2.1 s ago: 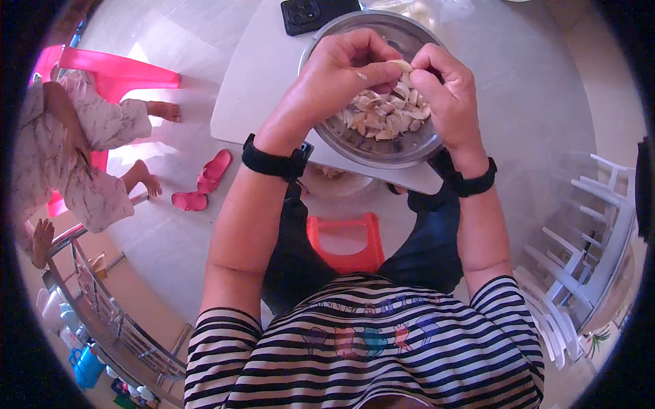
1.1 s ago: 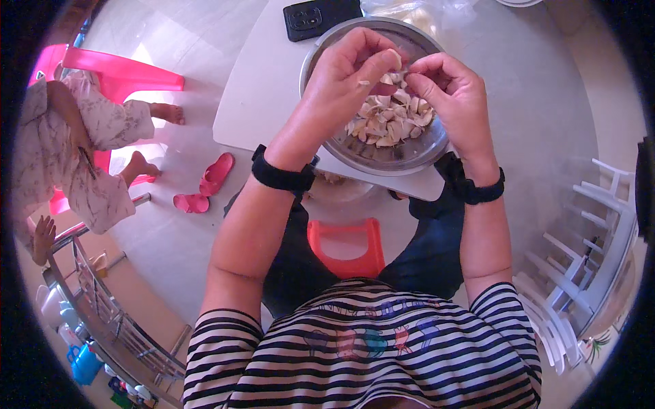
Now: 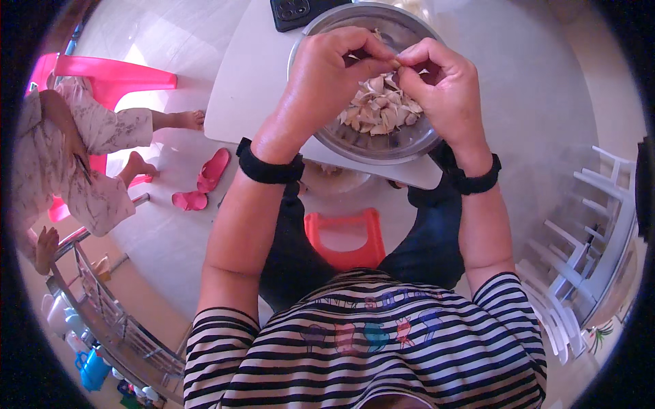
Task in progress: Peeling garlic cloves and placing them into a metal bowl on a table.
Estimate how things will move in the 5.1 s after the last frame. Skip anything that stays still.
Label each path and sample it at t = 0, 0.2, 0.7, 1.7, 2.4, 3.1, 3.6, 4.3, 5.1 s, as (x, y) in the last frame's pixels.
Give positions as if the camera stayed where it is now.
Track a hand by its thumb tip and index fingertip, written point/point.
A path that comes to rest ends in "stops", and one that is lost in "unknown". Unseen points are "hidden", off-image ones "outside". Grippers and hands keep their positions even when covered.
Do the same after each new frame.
garlic clove: (394, 63) (393, 64) (392, 57) (384, 41) (397, 50) (401, 50) stops
left hand: (381, 67)/(381, 58) (378, 66)/(379, 59) (386, 58)/(386, 50) (382, 49)/(387, 35) (391, 60)/(387, 43) (394, 60)/(392, 41) (394, 61)/(391, 44) (388, 59)/(391, 49) (390, 53)/(386, 51)
right hand: (401, 68)/(402, 64) (399, 69)/(400, 67) (405, 59)/(402, 58) (404, 61)/(405, 54) (401, 57)/(399, 48) (406, 53)/(401, 46) (406, 52)/(401, 46) (403, 59)/(404, 51) (403, 57)/(413, 49)

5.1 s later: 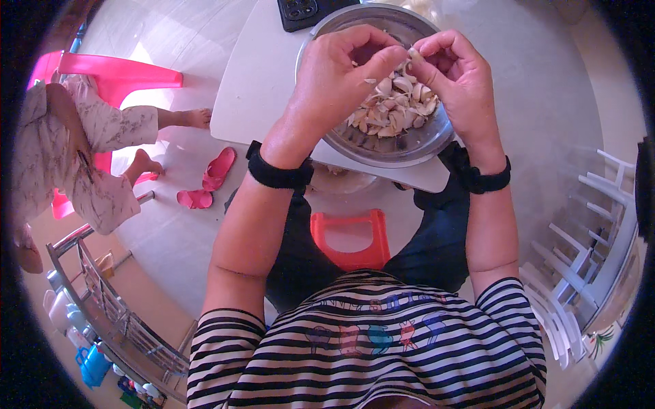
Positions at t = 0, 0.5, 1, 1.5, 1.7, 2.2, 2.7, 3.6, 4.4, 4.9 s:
garlic clove: (413, 54) (408, 67) (403, 74) (404, 70) (406, 70) (404, 77) (403, 74) (412, 63) stops
left hand: (399, 55)/(395, 54) (398, 73)/(392, 71) (390, 79)/(386, 79) (385, 78)/(385, 77) (390, 79)/(390, 76) (388, 82)/(386, 79) (392, 81)/(390, 76) (401, 71)/(401, 67) (400, 67)/(395, 70) (398, 68)/(396, 70)
right hand: (412, 60)/(422, 52) (409, 68)/(414, 59) (406, 78)/(409, 69) (405, 74)/(408, 69) (407, 73)/(410, 65) (407, 79)/(411, 73) (407, 80)/(409, 71) (414, 67)/(416, 56) (409, 70)/(409, 54) (405, 72)/(410, 59)

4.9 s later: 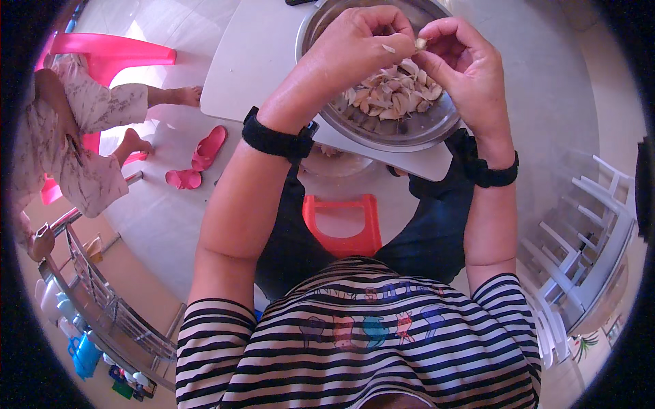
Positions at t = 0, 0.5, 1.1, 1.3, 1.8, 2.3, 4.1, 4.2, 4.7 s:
garlic clove: (421, 43) (424, 43) (438, 35) (437, 35) (433, 38) (438, 38) (440, 29) stops
left hand: (408, 48)/(406, 50) (410, 46)/(404, 51) (402, 47)/(390, 50) (407, 44)/(398, 30) (418, 44)/(423, 30) (418, 41)/(424, 30) (421, 34)/(422, 20) (421, 35)/(423, 21) (417, 31)/(417, 18)
right hand: (415, 53)/(422, 40) (423, 49)/(428, 35) (443, 39)/(444, 25) (442, 39)/(442, 25) (438, 40)/(437, 29) (437, 37)/(440, 30) (441, 35)/(444, 23) stops

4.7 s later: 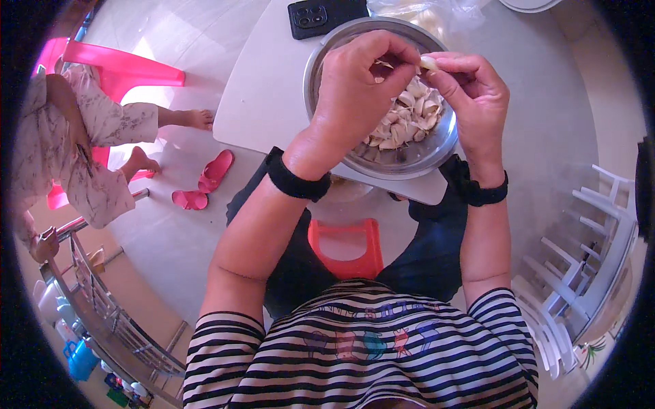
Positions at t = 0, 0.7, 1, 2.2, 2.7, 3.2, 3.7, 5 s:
left hand: (410, 68)/(410, 56) (422, 64)/(417, 58) (416, 74)/(410, 67) (410, 83)/(405, 86) (416, 79)/(412, 74) (414, 68)/(414, 54) (409, 70)/(412, 60) (409, 70)/(408, 58)
right hand: (431, 69)/(436, 60) (436, 71)/(443, 58) (430, 74)/(437, 60) (428, 79)/(428, 67) (425, 70)/(428, 60) (430, 66)/(420, 57) stops

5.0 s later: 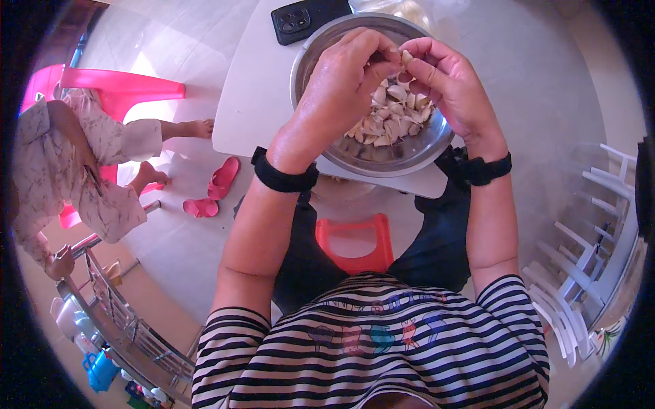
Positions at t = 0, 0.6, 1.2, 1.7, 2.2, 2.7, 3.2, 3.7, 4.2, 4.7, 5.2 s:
left hand: (392, 65)/(390, 54) (404, 77)/(387, 60) (398, 64)/(389, 54) (398, 64)/(396, 54) (393, 71)/(394, 59) (396, 69)/(397, 57) (400, 63)/(396, 49) (403, 73)/(397, 55) stops
right hand: (411, 61)/(401, 51) (419, 53)/(412, 41) (415, 56)/(410, 42) (418, 51)/(415, 37) (417, 63)/(408, 55) (421, 61)/(411, 55) (423, 58)/(415, 49) (422, 57)/(414, 49) (418, 57)/(415, 52) (423, 57)/(411, 47) (421, 58)/(410, 49)

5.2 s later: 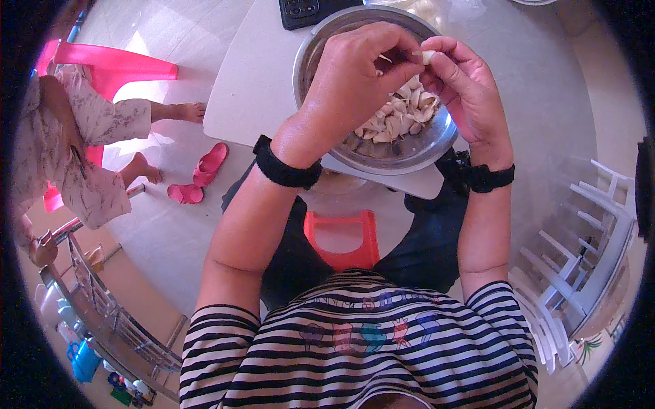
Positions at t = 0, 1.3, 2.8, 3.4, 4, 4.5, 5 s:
right hand: (436, 57)/(425, 47) (428, 52)/(424, 56) (434, 53)/(427, 42) (434, 55)/(423, 45) (421, 64)/(422, 52) (426, 65)/(428, 58) (428, 57)/(429, 52)

